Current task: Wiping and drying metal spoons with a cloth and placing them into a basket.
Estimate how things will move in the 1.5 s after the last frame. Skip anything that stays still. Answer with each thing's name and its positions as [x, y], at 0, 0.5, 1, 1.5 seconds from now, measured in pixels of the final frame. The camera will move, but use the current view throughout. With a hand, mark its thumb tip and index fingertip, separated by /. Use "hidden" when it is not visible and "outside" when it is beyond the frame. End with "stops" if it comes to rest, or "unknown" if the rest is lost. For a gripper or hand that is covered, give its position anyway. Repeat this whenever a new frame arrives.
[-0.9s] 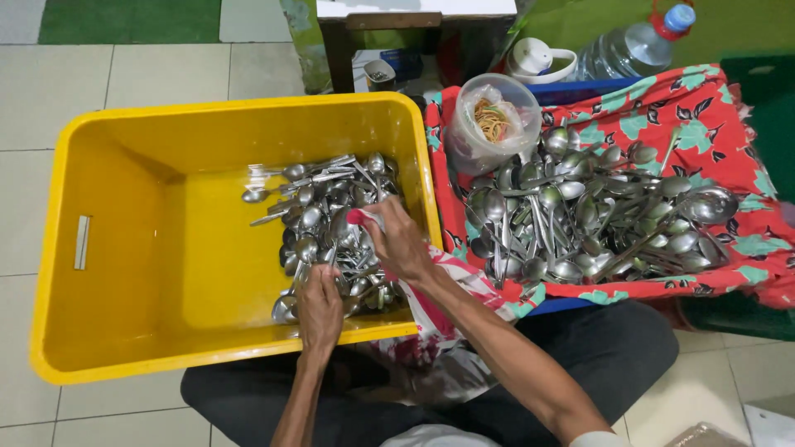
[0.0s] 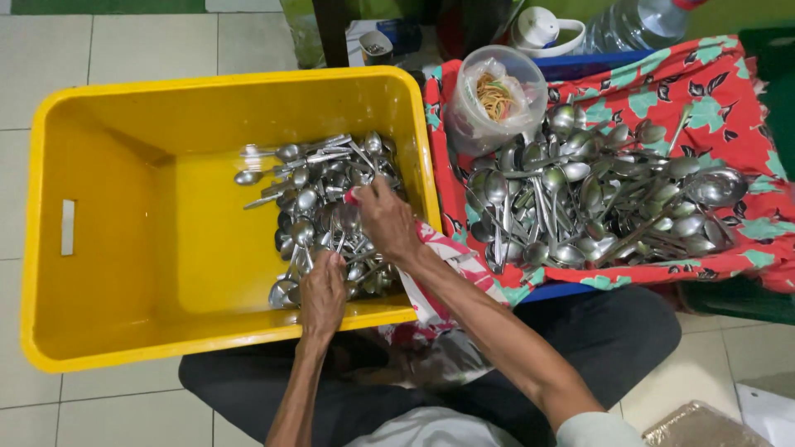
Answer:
red and white patterned cloth: [441, 279] [435, 284] [444, 282] [423, 275]
right hand: [365, 205]/[361, 201] [371, 194]/[364, 186] [350, 226]/[343, 228] [374, 199]/[367, 195]

